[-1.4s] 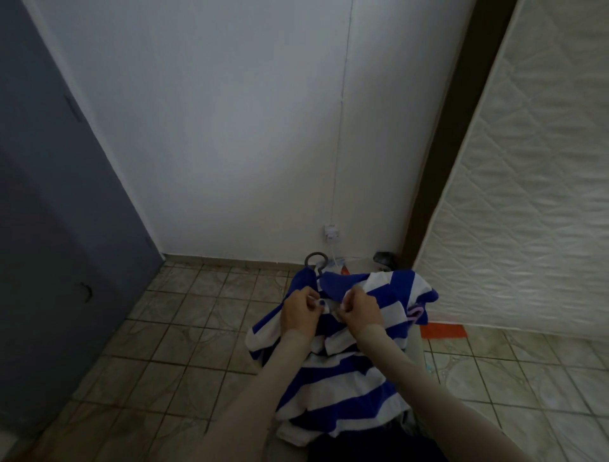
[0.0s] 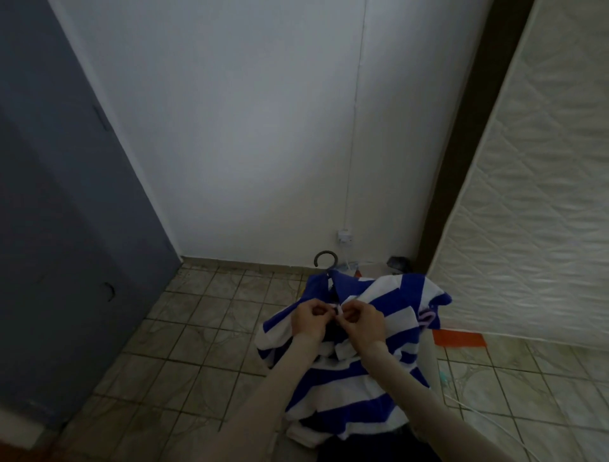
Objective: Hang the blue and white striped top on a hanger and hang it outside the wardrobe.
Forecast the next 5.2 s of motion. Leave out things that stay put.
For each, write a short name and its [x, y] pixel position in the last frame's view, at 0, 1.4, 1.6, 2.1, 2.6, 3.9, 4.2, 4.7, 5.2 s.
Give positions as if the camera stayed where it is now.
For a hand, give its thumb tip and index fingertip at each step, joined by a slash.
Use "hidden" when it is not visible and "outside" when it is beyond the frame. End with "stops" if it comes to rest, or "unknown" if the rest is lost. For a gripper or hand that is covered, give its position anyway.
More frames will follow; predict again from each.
blue and white striped polo top: [350, 367] [350, 363] [350, 363] [350, 359] [348, 360] [343, 333] [344, 310] [339, 318] [328, 324]
dark mauve plastic hanger: [329, 276] [330, 276] [329, 275] [327, 273] [327, 275] [329, 231] [315, 194] [311, 190] [296, 201]
left hand: [329, 312]/[332, 311] [331, 309]/[334, 310] [329, 311]/[333, 313] [328, 311]/[325, 313] [313, 300]/[306, 292] [298, 265]/[295, 254] [276, 203]/[277, 199] [252, 212]/[266, 220] [260, 215]/[256, 223]
right hand: [335, 312]/[339, 309] [335, 309]/[338, 310] [335, 310]/[335, 312] [336, 318]/[333, 323] [344, 299]/[344, 300] [327, 218]/[325, 224] [313, 181]/[314, 188] [308, 180]/[309, 187] [292, 193]/[295, 194]

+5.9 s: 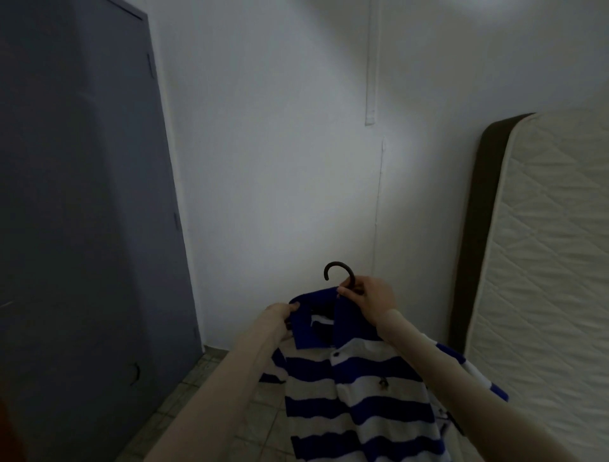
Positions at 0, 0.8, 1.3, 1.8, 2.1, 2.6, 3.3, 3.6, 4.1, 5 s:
blue and white striped polo top: [358, 400] [344, 402] [345, 405] [339, 399] [337, 399] [336, 401] [339, 398] [338, 399] [342, 408] [333, 399]
dark mauve plastic hanger: [339, 293] [335, 296] [335, 299] [331, 299] [332, 298] [333, 300] [323, 310] [330, 310] [325, 321] [316, 295]
left hand: [304, 307]/[297, 314] [298, 300]/[288, 314] [305, 311]/[288, 299] [318, 320]/[314, 314] [314, 316]/[312, 314] [308, 320]/[310, 316] [296, 318]/[297, 313] [306, 316]/[311, 316] [308, 319]/[306, 310] [296, 308]/[292, 300]
right hand: [337, 286]/[339, 290] [333, 291]/[334, 294] [333, 290]/[332, 295] [331, 290]/[330, 294] [328, 313]/[334, 290] [357, 298]/[359, 301] [359, 301]/[356, 303] [346, 294]/[362, 306] [348, 298]/[351, 308] [354, 297]/[361, 289]

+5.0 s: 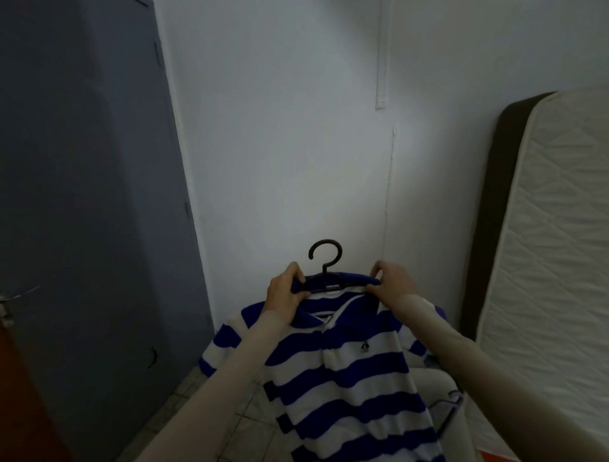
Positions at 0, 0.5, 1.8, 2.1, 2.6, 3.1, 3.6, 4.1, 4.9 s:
blue and white striped polo top: [343, 381] [346, 381] [338, 383] [338, 383] [342, 391] [343, 387] [358, 380] [319, 430] hidden
dark mauve plastic hanger: [325, 280] [330, 277] [332, 274] [337, 272] [346, 278] [343, 272] [344, 255] [266, 291] hidden
left hand: [305, 293]/[301, 285] [313, 291]/[314, 279] [317, 287]/[317, 272] [307, 269]/[312, 267] [322, 294]/[317, 289] [310, 280]/[304, 293] [315, 261]/[307, 265] [244, 297]/[244, 293] unknown
right hand: [364, 283]/[371, 275] [362, 272]/[365, 265] [332, 273]/[334, 262] [338, 263]/[338, 255] [348, 272]/[347, 270] [347, 267]/[346, 263] [349, 246]/[345, 241] [272, 277]/[261, 268] unknown

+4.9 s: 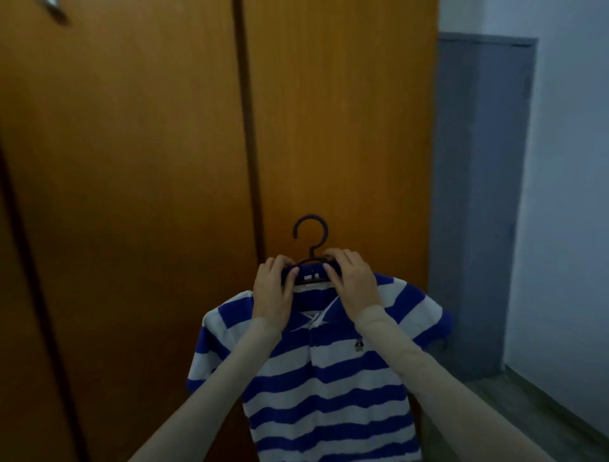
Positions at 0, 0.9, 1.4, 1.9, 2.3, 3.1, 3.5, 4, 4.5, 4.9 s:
blue and white striped polo top: [325, 381] [136, 298] [111, 206] [119, 149] [126, 163] [121, 195] [116, 199] [102, 197] [90, 201] [80, 205]
dark mauve plastic hanger: [311, 271] [110, 203] [63, 90] [45, 29] [58, 54] [41, 61] stops
left hand: [294, 266]/[294, 267] [91, 205]/[87, 206] [46, 83]/[38, 82] [27, 20]/[19, 15] [43, 41]/[34, 33] [71, 143]/[37, 110] [76, 180]/[54, 156] [38, 225]/[7, 204] [22, 263]/[23, 262] outside
right hand: [325, 262]/[324, 259] [134, 198]/[137, 197] [99, 102]/[95, 90] [62, 9]/[55, 1] [73, 38]/[69, 28] [90, 140]/[105, 102] [105, 171]/[121, 137] [154, 208]/[159, 177] [152, 241]/[162, 237] [152, 260]/[165, 252]

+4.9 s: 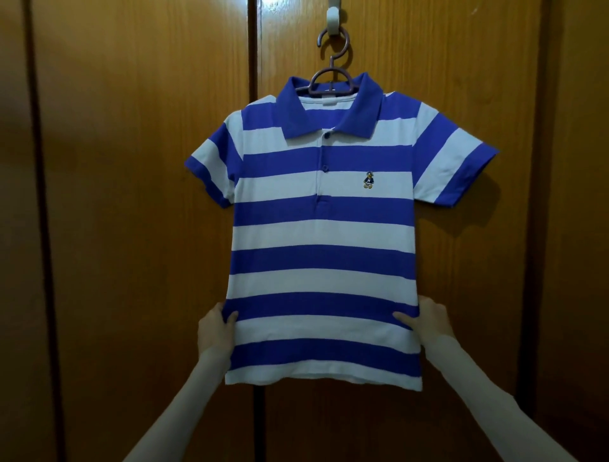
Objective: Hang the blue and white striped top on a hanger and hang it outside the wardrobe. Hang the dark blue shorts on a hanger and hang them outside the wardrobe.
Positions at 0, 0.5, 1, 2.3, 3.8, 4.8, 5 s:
blue and white striped polo top: [324, 238] [327, 231] [330, 225] hidden hidden hidden hidden
left hand: [235, 311]/[229, 304] [242, 312]/[240, 307] [294, 317]/[282, 288] unknown
right hand: [392, 313]/[400, 303] [406, 335]/[410, 324] [430, 333]/[440, 310] unknown

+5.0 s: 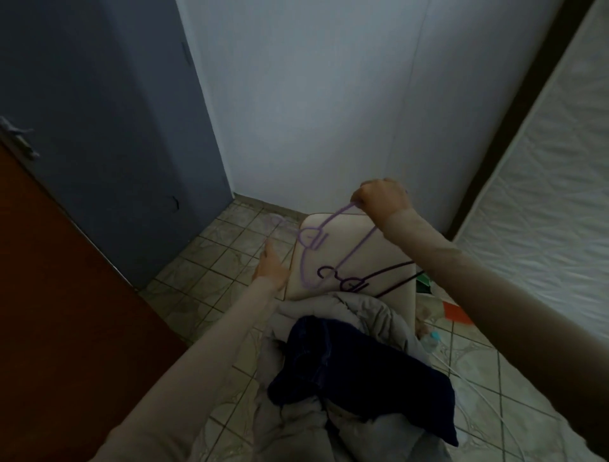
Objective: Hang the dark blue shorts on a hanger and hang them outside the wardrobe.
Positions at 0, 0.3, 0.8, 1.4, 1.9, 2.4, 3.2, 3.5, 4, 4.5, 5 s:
light purple plastic hanger: [333, 242] [302, 238] [307, 283] [349, 272] [367, 286] [345, 260] [247, 158] [206, 143] [207, 41] outside [166, 119]
dark blue denim shorts: [364, 375] [364, 375] [364, 375] [364, 375] [371, 371] [355, 370] [199, 260] [119, 224] [158, 239] [194, 246] [167, 224]
left hand: [285, 267]/[266, 238] [264, 269]/[253, 251] [275, 281]/[277, 283] [311, 337]/[306, 316] [319, 378]/[325, 349] [307, 298]/[305, 300] [135, 51]/[126, 96] [104, 46]/[61, 80] [112, 68]/[76, 95] [147, 81]/[114, 108] [78, 17]/[71, 60]
right hand: [359, 195]/[354, 194] [344, 209]/[343, 209] [331, 271]/[331, 269] [352, 254]/[363, 263] [370, 267]/[379, 278] [343, 238]/[347, 244] [271, 144]/[269, 150] [236, 134]/[236, 141] [266, 54]/[259, 57] [251, 13]/[248, 20] [207, 148]/[219, 159]

